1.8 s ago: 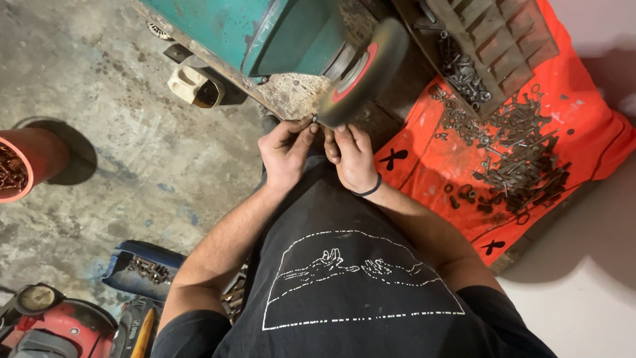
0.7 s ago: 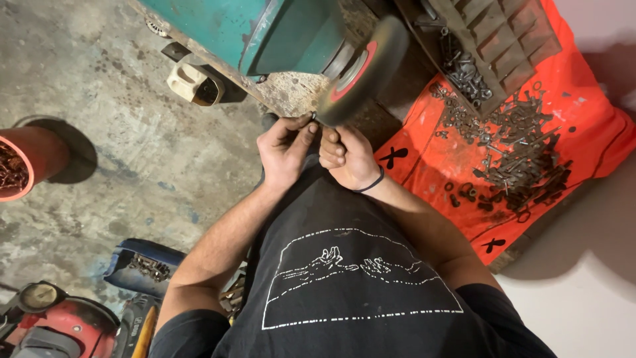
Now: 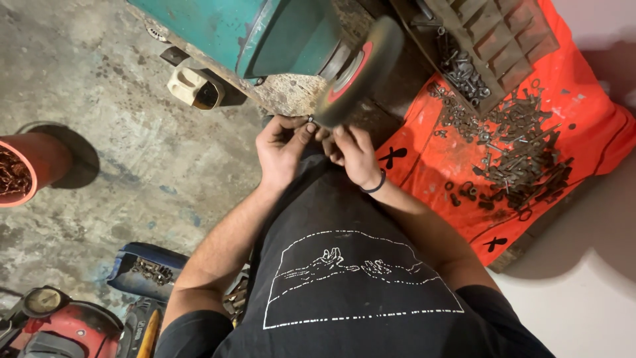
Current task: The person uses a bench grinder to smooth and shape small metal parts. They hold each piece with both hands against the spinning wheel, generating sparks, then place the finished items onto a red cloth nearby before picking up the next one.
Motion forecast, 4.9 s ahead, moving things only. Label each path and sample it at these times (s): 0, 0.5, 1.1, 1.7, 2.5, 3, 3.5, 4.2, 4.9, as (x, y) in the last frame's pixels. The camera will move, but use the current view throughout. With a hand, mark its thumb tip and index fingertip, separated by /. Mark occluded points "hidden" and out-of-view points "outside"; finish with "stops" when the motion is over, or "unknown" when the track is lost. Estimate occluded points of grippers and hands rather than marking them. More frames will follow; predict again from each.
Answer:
small metal bolt: (314, 121) (315, 121) (316, 122) (316, 122) (319, 136) (320, 134) (327, 131) stops
left hand: (310, 128)/(305, 124) (311, 127)/(306, 123) (313, 130)/(306, 125) (311, 129)/(307, 125) (315, 151)/(311, 134) (310, 138)/(313, 134) (316, 128)/(316, 128) stops
right hand: (337, 125)/(323, 136) (331, 127)/(327, 133) (337, 125)/(329, 140) (337, 125)/(333, 138) (317, 146)/(325, 143) (324, 141)/(329, 128) (330, 135)/(335, 129) (336, 129)/(329, 135) (341, 126)/(332, 141)

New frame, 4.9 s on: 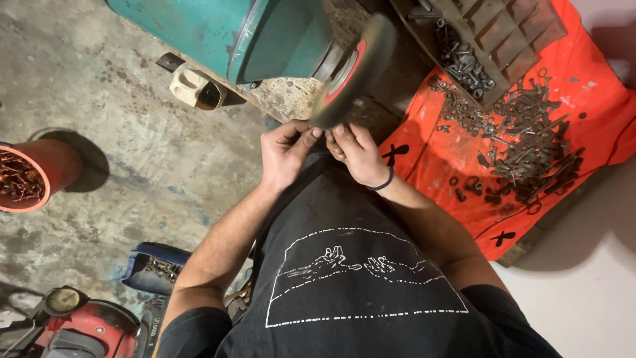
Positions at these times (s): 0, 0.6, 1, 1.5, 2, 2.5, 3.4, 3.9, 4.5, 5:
right hand: (338, 126)/(331, 141) (340, 123)/(341, 143) (342, 123)/(343, 143) (339, 126)/(334, 145) (337, 128)/(335, 149) (326, 132)/(331, 121) (336, 132)/(328, 142) (341, 127)/(327, 134) (340, 128)/(350, 154) (323, 137)/(325, 124)

